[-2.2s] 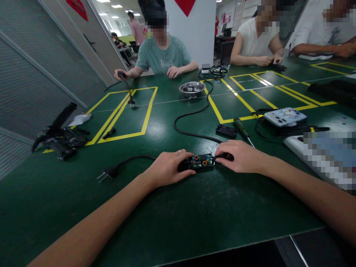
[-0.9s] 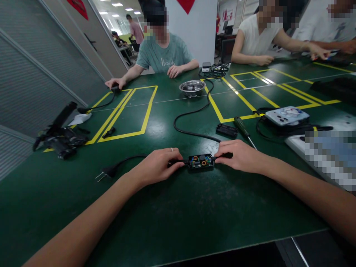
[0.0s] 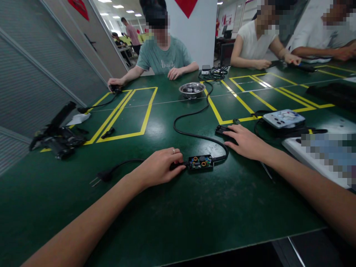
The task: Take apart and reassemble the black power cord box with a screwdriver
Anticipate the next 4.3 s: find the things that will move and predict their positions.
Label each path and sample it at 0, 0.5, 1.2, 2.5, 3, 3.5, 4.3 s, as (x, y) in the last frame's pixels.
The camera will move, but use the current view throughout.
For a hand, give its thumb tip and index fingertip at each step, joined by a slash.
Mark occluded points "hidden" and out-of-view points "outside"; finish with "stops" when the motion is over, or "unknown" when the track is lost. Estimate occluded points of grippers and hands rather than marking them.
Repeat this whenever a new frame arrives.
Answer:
black plastic box cover: (225, 131) (225, 135) (225, 135) (220, 145) (216, 147) (215, 147) (202, 154)
right hand: (226, 142)/(223, 133) (229, 142)/(225, 132) (231, 141)/(225, 127) (223, 149)/(215, 131) (220, 152)/(210, 134) (219, 153)/(209, 135) (212, 162)/(197, 148)

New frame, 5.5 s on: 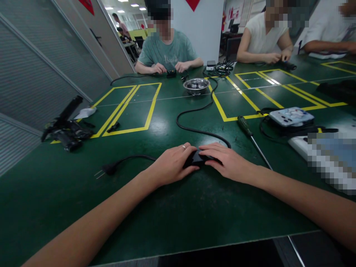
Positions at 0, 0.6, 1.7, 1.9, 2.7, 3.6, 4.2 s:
black plastic box cover: (200, 156) (202, 153) (206, 152) stops
green-handled screwdriver: (251, 136) (251, 136) (254, 134) (264, 112) (273, 110) (280, 114) (283, 113)
small black screw: hidden hidden hidden hidden (225, 129) (212, 147) (213, 147)
left hand: (198, 169)/(198, 152) (198, 162)/(202, 148) (199, 163)/(209, 151) (199, 164)/(209, 151) (200, 164)/(210, 151) (201, 164)/(214, 156) (201, 164)/(214, 156)
right hand: (208, 163)/(198, 155) (210, 161)/(202, 148) (243, 124)/(248, 129) (270, 96)/(255, 103) (259, 106)/(263, 106) (267, 108)/(268, 110) (271, 108)/(271, 109)

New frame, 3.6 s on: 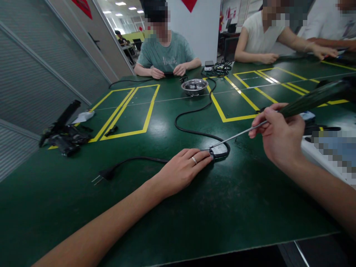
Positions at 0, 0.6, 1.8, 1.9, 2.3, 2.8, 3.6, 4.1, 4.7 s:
green-handled screwdriver: (281, 114) (284, 114) (277, 116) (277, 117) (277, 116) (282, 116) (268, 119) (275, 117) (270, 117)

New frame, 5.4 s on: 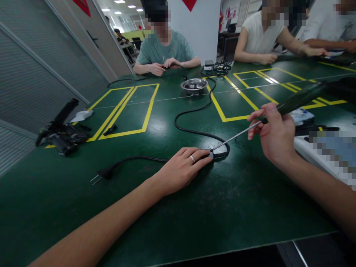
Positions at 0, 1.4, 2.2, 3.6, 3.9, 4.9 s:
green-handled screwdriver: (270, 117) (277, 118) (272, 117) (290, 114) (279, 113) (249, 125)
small black screw: (235, 141) (235, 141) (235, 141) (229, 141) (207, 143) (193, 154)
left hand: (200, 167)/(213, 158) (199, 166)/(209, 154) (201, 167)/(211, 152) (193, 167)/(196, 150) stops
right hand: (267, 106)/(264, 109) (269, 104)/(267, 113) (281, 103)/(271, 107) (301, 102)/(302, 92) (302, 101)/(286, 96) (265, 114)/(252, 114)

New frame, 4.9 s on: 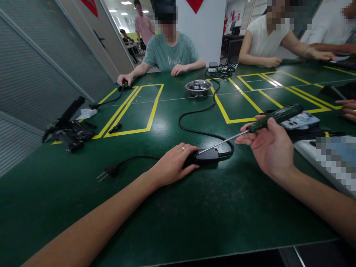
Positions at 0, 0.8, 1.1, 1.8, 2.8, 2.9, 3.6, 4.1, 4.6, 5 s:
left hand: (198, 167)/(200, 152) (195, 161)/(196, 158) (195, 161)/(197, 159) (200, 167)/(202, 149) stops
right hand: (271, 117)/(258, 117) (275, 116)/(261, 116) (280, 115)/(266, 114) (270, 120)/(259, 117) (261, 124)/(256, 115) (262, 127)/(256, 114) (260, 127)/(257, 114) (259, 122)/(257, 119) (259, 120)/(255, 112) (255, 123)/(250, 120)

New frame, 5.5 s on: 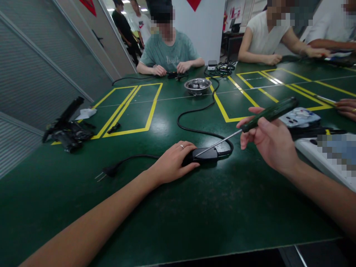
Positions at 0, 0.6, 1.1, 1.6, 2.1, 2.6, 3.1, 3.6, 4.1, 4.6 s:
black power cord box with cable: (205, 156) (204, 157) (204, 157) (205, 157) (205, 156) (205, 156) (205, 156) (205, 156) (204, 156) (182, 149)
black plastic box cover: (205, 154) (205, 154) (205, 154) (205, 154) (205, 153) (206, 153) (205, 153) (205, 153) (205, 153) (183, 146)
green-handled screwdriver: (248, 126) (252, 131) (250, 129) (250, 127) (252, 132) (247, 126) (251, 130) (249, 127) (248, 137) (252, 148)
left hand: (199, 166)/(200, 151) (199, 165)/(200, 150) (199, 166)/(200, 150) (199, 166)/(200, 150) (198, 166)/(199, 150) (198, 166)/(199, 151) (199, 166)/(200, 151) (199, 166)/(200, 151) (199, 166)/(200, 148) (178, 157)/(185, 141)
right hand: (257, 121)/(251, 110) (255, 119)/(251, 121) (258, 114)/(249, 112) (250, 121)/(247, 123) (256, 125)/(253, 108) (255, 127)/(251, 110) (254, 120)/(253, 118) (247, 123)/(249, 125) (245, 119)/(247, 130) (238, 136)/(240, 134)

